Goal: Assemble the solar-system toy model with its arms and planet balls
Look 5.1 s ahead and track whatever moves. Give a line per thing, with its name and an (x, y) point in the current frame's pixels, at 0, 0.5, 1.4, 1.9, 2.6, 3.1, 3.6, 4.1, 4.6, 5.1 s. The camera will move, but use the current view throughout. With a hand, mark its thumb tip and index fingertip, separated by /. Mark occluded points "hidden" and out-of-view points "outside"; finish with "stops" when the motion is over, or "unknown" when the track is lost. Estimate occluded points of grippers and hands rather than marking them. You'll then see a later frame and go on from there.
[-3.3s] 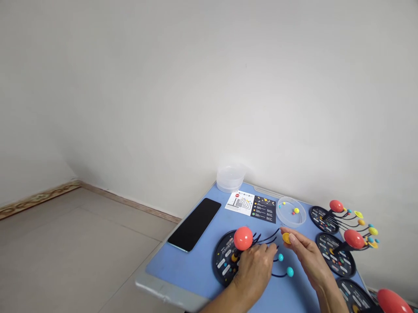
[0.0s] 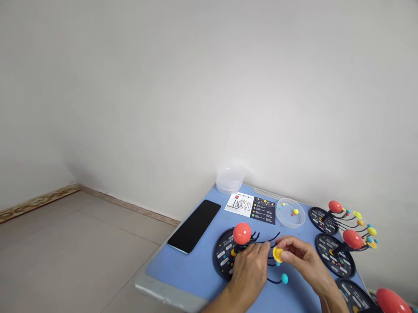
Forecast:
yellow planet ball: (296, 211) (296, 211) (296, 211) (296, 211) (296, 211) (294, 207) (282, 216) (283, 220) (283, 223) (277, 231)
right hand: (281, 254)/(278, 251) (285, 241)/(277, 250) unknown

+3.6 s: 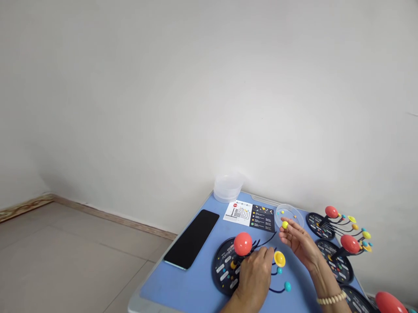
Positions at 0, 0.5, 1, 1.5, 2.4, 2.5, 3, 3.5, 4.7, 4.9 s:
yellow planet ball: (285, 224) (285, 229) (286, 231) (279, 240) (278, 245) (277, 244) (277, 247) (277, 250) (282, 248) (282, 248)
left hand: (263, 258)/(273, 252) (263, 258)/(273, 254) (264, 258)/(273, 255) (264, 258)/(272, 258) (264, 258)/(271, 261) (264, 259)/(271, 262) (266, 258)/(272, 265) (266, 259)/(273, 266) (252, 273)/(261, 268) (239, 260)/(242, 245)
right hand: (288, 226)/(282, 220) (288, 227)/(281, 224) (289, 227)/(281, 229) (281, 234)/(275, 238) (280, 244)/(277, 243) (280, 244)/(278, 242) (278, 249)/(277, 245) (277, 251)/(276, 248) (288, 215)/(288, 216) (285, 212)/(283, 213)

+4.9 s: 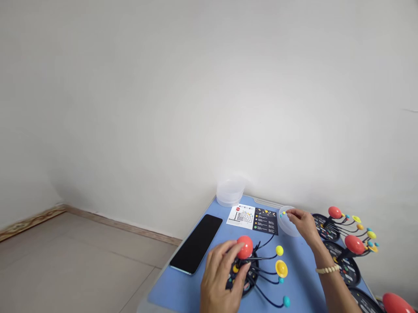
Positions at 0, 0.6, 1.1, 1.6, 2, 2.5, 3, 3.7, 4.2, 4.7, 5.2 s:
small red planet ball: hidden (304, 217) (300, 218) (297, 220) hidden hidden hidden hidden (283, 227) (280, 228) (279, 228)
left hand: (241, 262)/(244, 248) (252, 259)/(247, 240) (250, 264)/(248, 266) (249, 267)/(253, 253) (242, 229)/(249, 232) (266, 225)/(269, 229) (278, 241)/(282, 245) (280, 236)/(280, 239) (282, 238)/(281, 244) stops
right hand: (287, 214)/(285, 215) (305, 219)/(302, 217) (302, 220)/(300, 219) (298, 221)/(297, 220) (293, 223)/(292, 222) (289, 227)/(287, 226) (286, 233)/(283, 231) (285, 231)/(285, 229) (286, 230)/(284, 228) (282, 231)/(281, 229) (281, 233)/(279, 232)

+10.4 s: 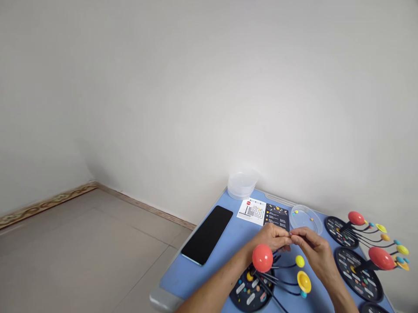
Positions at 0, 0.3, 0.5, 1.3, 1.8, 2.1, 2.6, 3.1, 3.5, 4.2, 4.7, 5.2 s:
solar-system model with black base and red sun: (255, 277) (255, 277) (255, 277) (255, 277) (255, 277) (255, 277) (255, 277) (256, 278) (257, 272) (261, 270) stops
small red planet ball: (291, 235) (299, 251) (299, 251) hidden hidden (312, 241) (316, 242) (313, 249) (317, 261) (315, 259) (315, 259) (312, 256)
thin curved black arm: (283, 245) (291, 250) (291, 250) (285, 243) (297, 241) (301, 242) (308, 259) (302, 271) (306, 287) (303, 280) (300, 278) (297, 275)
left hand: (295, 240)/(291, 252) (282, 224)/(284, 227) (274, 220)/(278, 225) (273, 236)/(273, 237) (279, 232)/(279, 232) (278, 225)/(276, 229) (283, 234)/(279, 238) (264, 277)/(265, 258) (268, 266)/(265, 265) (272, 265)/(268, 263) stops
right hand: (293, 236)/(290, 235) (308, 227)/(301, 226) (302, 229)/(297, 228) (295, 238)/(289, 239) (295, 236)/(290, 235) (295, 235)/(291, 232) (284, 245)/(285, 242) (288, 255)/(289, 256) (285, 269)/(287, 268) stops

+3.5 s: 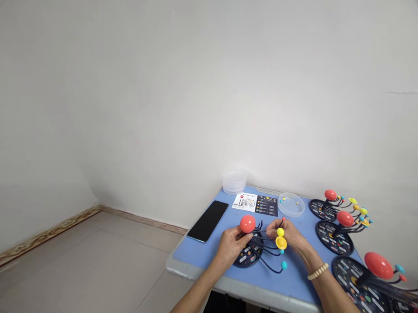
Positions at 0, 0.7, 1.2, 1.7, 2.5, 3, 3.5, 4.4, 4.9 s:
right hand: (266, 234)/(269, 235) (267, 234)/(269, 234) (267, 233)/(270, 235) (266, 234)/(268, 235) (266, 233)/(268, 235) (265, 232)/(266, 233) (263, 231)/(265, 234) (267, 232)/(267, 230) (275, 229)/(274, 225)

